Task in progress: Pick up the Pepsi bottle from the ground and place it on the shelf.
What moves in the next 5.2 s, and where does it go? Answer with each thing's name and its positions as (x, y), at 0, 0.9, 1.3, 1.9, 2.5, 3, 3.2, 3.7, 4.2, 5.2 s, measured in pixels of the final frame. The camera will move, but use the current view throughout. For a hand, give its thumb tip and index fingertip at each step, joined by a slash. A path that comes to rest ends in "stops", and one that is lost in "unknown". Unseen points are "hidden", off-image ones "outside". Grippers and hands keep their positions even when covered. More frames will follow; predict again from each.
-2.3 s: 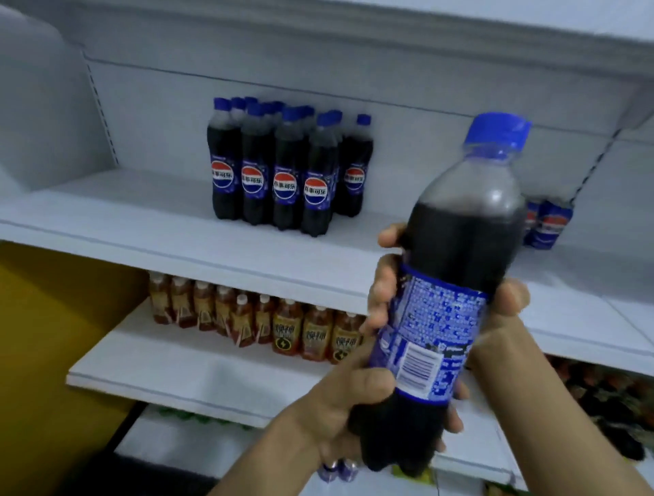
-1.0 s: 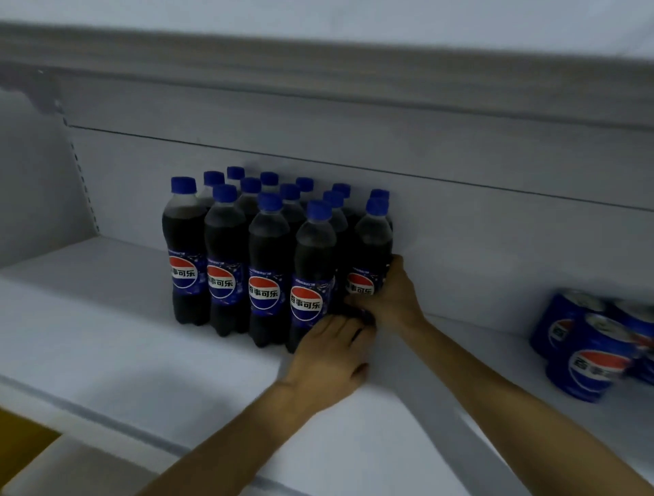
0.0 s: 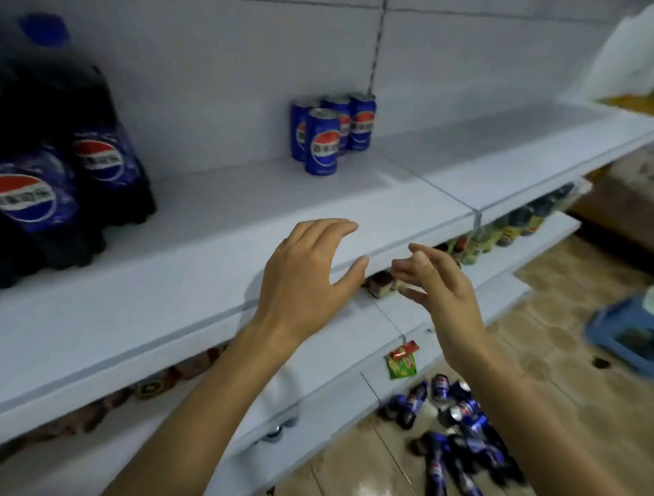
Pepsi bottle with blue cap: hidden (433, 441) (433, 441) (430, 435) (545, 380) (631, 352) (602, 357) (203, 430) (131, 173) (88, 153)
left hand: (363, 254)/(354, 225) (529, 412)/(513, 382) (463, 442)/(447, 423) (443, 440)/(431, 423) (512, 350)/(513, 362) (545, 397)/(517, 378) (470, 443)/(466, 395) outside/(171, 424) (131, 256)/(66, 234) (145, 242)/(73, 192)
right hand: (416, 258)/(406, 246) (627, 443)/(613, 447) (503, 461)/(505, 463) (430, 448)/(434, 432) (548, 409)/(538, 402) (633, 409)/(569, 383) (583, 437)/(501, 386) outside/(167, 410) (121, 242)/(136, 167) (87, 207)/(98, 142)

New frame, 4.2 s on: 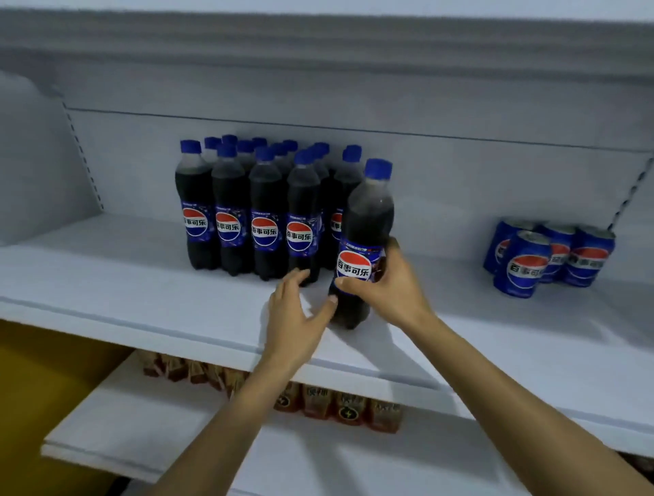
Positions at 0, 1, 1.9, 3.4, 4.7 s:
Pepsi bottle with blue cap: (362, 245) (341, 226) stops
left hand: (332, 295)/(308, 266) (341, 290)/(322, 243) outside outside outside
right hand: (334, 284)/(364, 241) (324, 254)/(348, 219) outside outside outside

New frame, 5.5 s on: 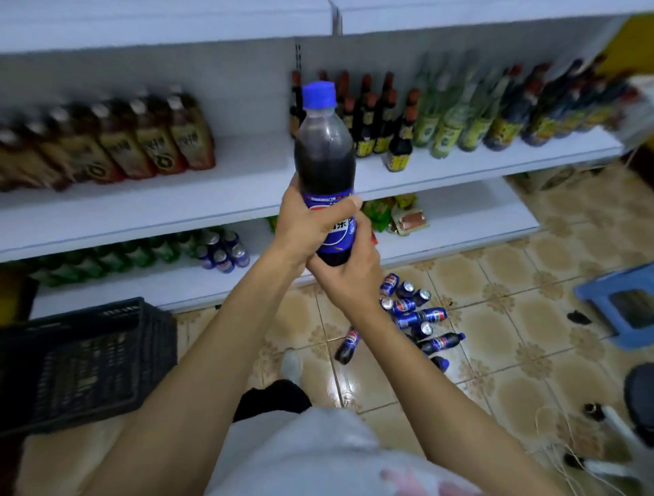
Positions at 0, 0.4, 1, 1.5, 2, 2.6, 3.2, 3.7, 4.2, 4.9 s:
Pepsi bottle with blue cap: (327, 176) (192, 77) outside outside outside outside outside outside stops
left hand: (362, 206)/(335, 182) (243, 123)/(207, 81) outside outside outside outside outside outside (220, 177)/(245, 186) (343, 309)/(333, 305)
right hand: (304, 250)/(341, 209) (198, 191)/(231, 132) outside outside outside outside outside outside (321, 231)/(331, 233) (406, 332)/(403, 338)

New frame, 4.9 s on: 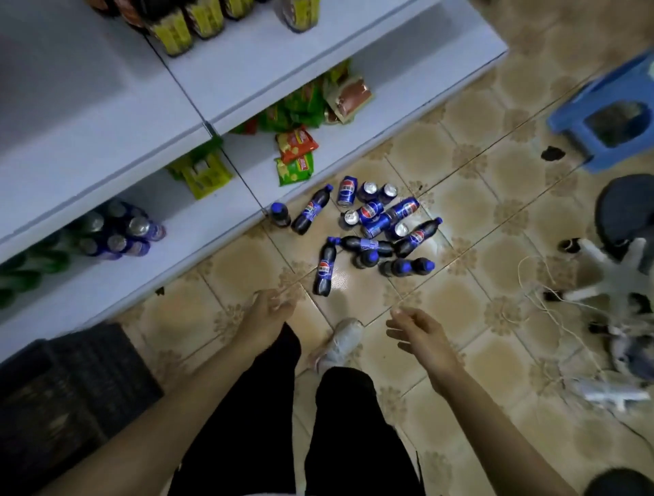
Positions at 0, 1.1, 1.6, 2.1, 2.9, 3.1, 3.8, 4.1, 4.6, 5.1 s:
Pepsi bottle with blue cap: (325, 267) (327, 263) (332, 264) (399, 263) hidden hidden hidden hidden hidden hidden
left hand: (295, 301)/(281, 291) (326, 288)/(315, 280) (337, 294)/(326, 284) (371, 326)/(359, 279) unknown
right hand: (391, 307)/(388, 312) (319, 266)/(331, 264) (321, 270)/(335, 270) (359, 273)/(386, 264) unknown

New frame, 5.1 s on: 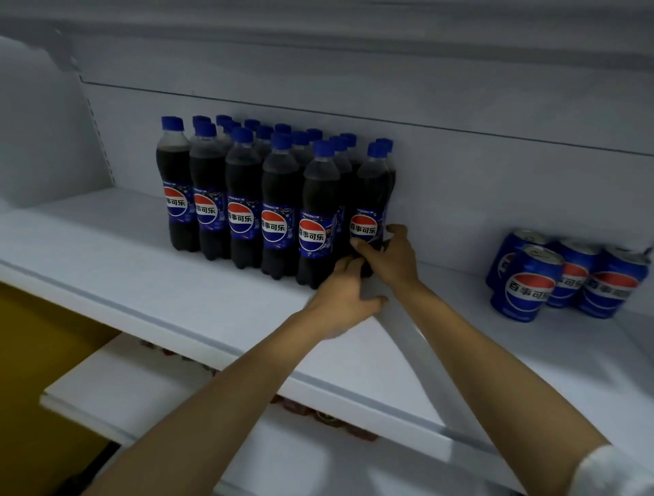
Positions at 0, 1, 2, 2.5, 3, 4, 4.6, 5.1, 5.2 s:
Pepsi bottle with blue cap: (369, 210) hidden hidden hidden hidden hidden hidden (353, 166) (353, 166)
left hand: (385, 298)/(367, 256) outside outside outside outside unknown

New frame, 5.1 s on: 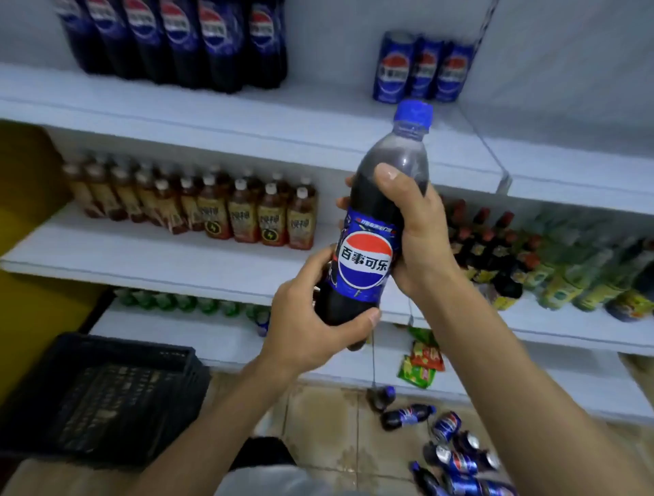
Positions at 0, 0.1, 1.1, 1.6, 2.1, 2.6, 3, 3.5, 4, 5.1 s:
Pepsi bottle with blue cap: (373, 230) (323, 159) (250, 8) (250, 7) (251, 5) (251, 6) outside hidden hidden hidden
left hand: (376, 309)/(348, 245) (330, 242)/(305, 187) (257, 74)/outside (257, 70)/outside (260, 85)/(250, 1) (258, 80)/(250, 5) (344, 135)/(331, 68) (522, 445)/(555, 379) (525, 491)/(530, 447) outside
right hand: (373, 173)/(365, 168) (319, 106)/(321, 109) (247, 36)/(265, 20) (252, 73)/(269, 50) (253, 75)/(276, 53) (253, 76)/(275, 59) (355, 139)/(383, 126) outside outside outside

